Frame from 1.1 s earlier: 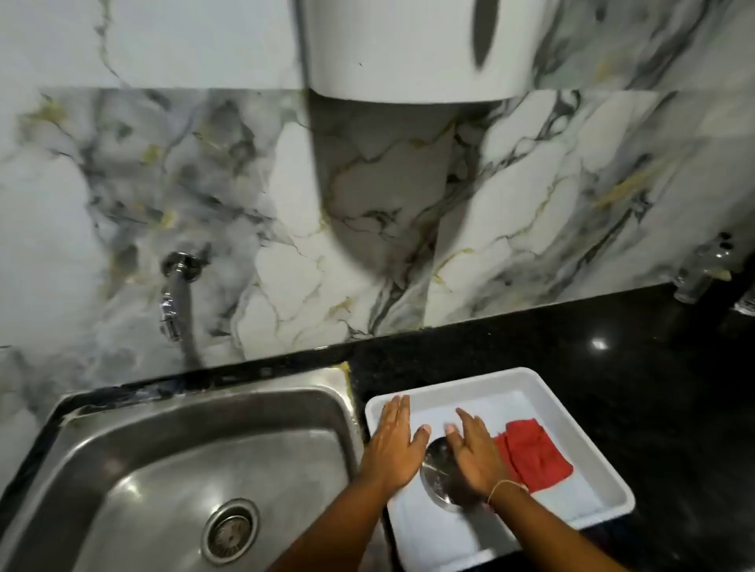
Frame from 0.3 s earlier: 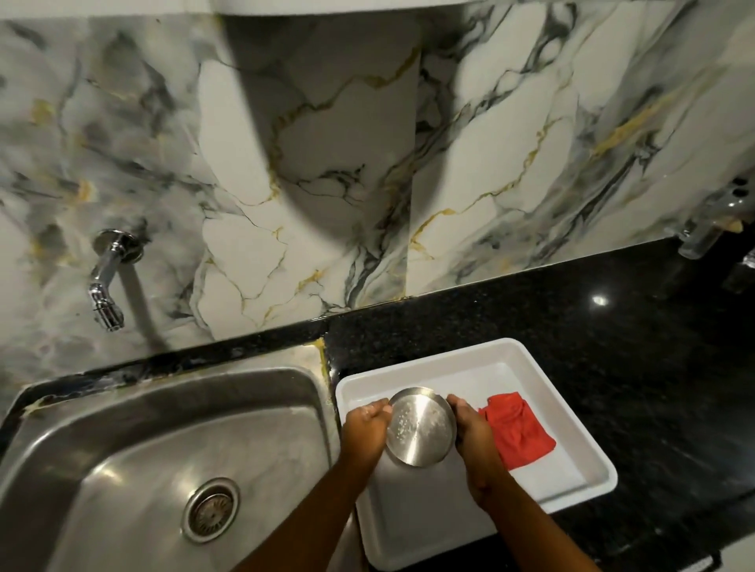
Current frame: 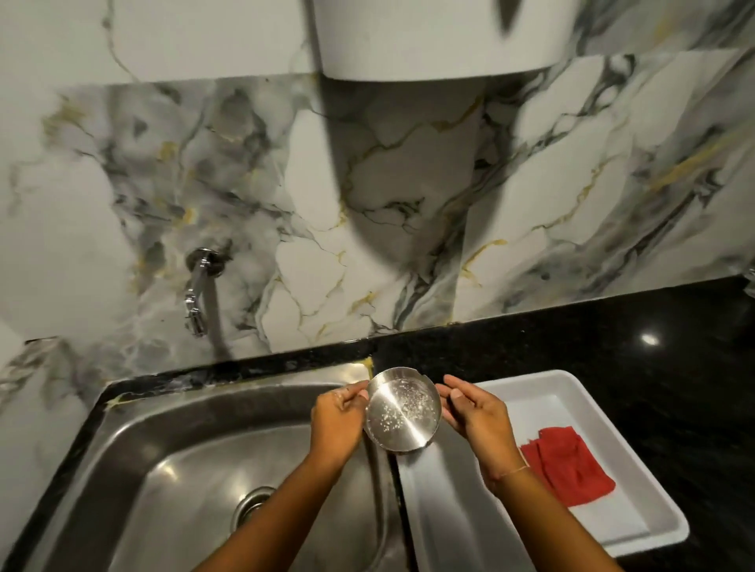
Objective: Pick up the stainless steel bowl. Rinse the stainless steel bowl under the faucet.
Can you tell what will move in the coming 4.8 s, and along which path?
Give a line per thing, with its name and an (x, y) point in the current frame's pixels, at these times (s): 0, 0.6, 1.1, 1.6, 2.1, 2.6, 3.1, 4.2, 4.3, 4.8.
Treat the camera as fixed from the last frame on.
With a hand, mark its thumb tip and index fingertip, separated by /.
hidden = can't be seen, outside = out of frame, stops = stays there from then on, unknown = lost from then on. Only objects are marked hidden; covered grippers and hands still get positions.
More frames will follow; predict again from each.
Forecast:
stainless steel bowl: (402, 409) (261, 403) (228, 369) (223, 358) (218, 361) (227, 365) (228, 419) (261, 424) (268, 434) (360, 468)
left hand: (363, 395)/(371, 386) (235, 385)/(246, 377) (209, 313)/(198, 326) (206, 320)/(201, 328) (204, 320)/(206, 322) (205, 322)/(205, 324) (217, 318)/(186, 321) (205, 381)/(181, 357) (233, 404)/(212, 386) (330, 436)/(371, 444)
right hand: (452, 394)/(444, 379) (278, 376)/(257, 389) (248, 342)/(215, 360) (241, 332)/(212, 350) (232, 335)/(210, 353) (239, 337)/(219, 357) (207, 407)/(212, 399) (282, 391)/(264, 403) (299, 398)/(274, 411) (414, 422)/(421, 405)

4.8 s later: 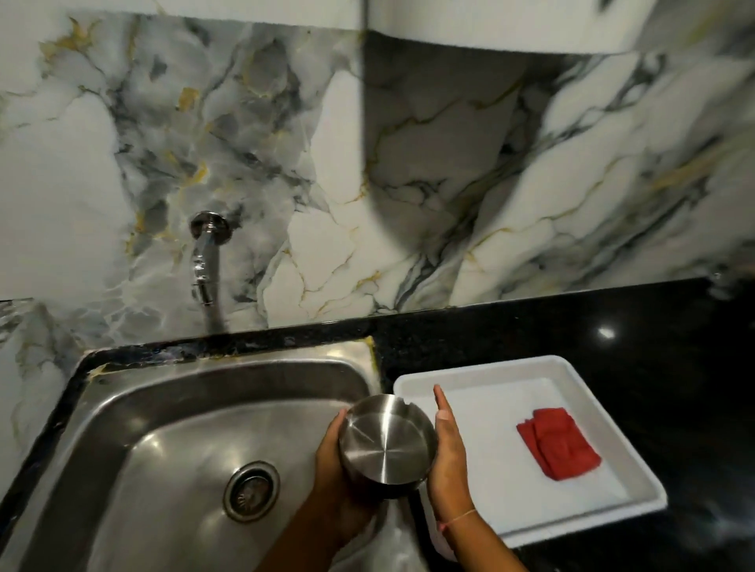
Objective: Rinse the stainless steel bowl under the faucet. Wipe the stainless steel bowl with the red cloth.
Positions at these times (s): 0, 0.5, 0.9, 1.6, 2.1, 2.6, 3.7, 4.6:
stainless steel bowl: (387, 443) (446, 450) (453, 453) (413, 472) (393, 472) (365, 460) (386, 442) (482, 449)
red cloth: (559, 443) (550, 443) (539, 425) (416, 518) (394, 488) (499, 435) (448, 485) (548, 441)
left hand: (356, 411)/(395, 421) (425, 418)/(454, 427) (428, 422)/(461, 427) (389, 445)/(435, 463) (376, 438)/(416, 449) (335, 421)/(372, 425) (342, 429)/(355, 429) (457, 441)/(452, 432)
right hand: (438, 400)/(441, 384) (555, 442)/(575, 419) (534, 430)/(542, 422) (454, 530)/(417, 500) (412, 499)/(399, 466) (471, 452)/(489, 423) (424, 500)/(451, 501) (567, 436)/(560, 423)

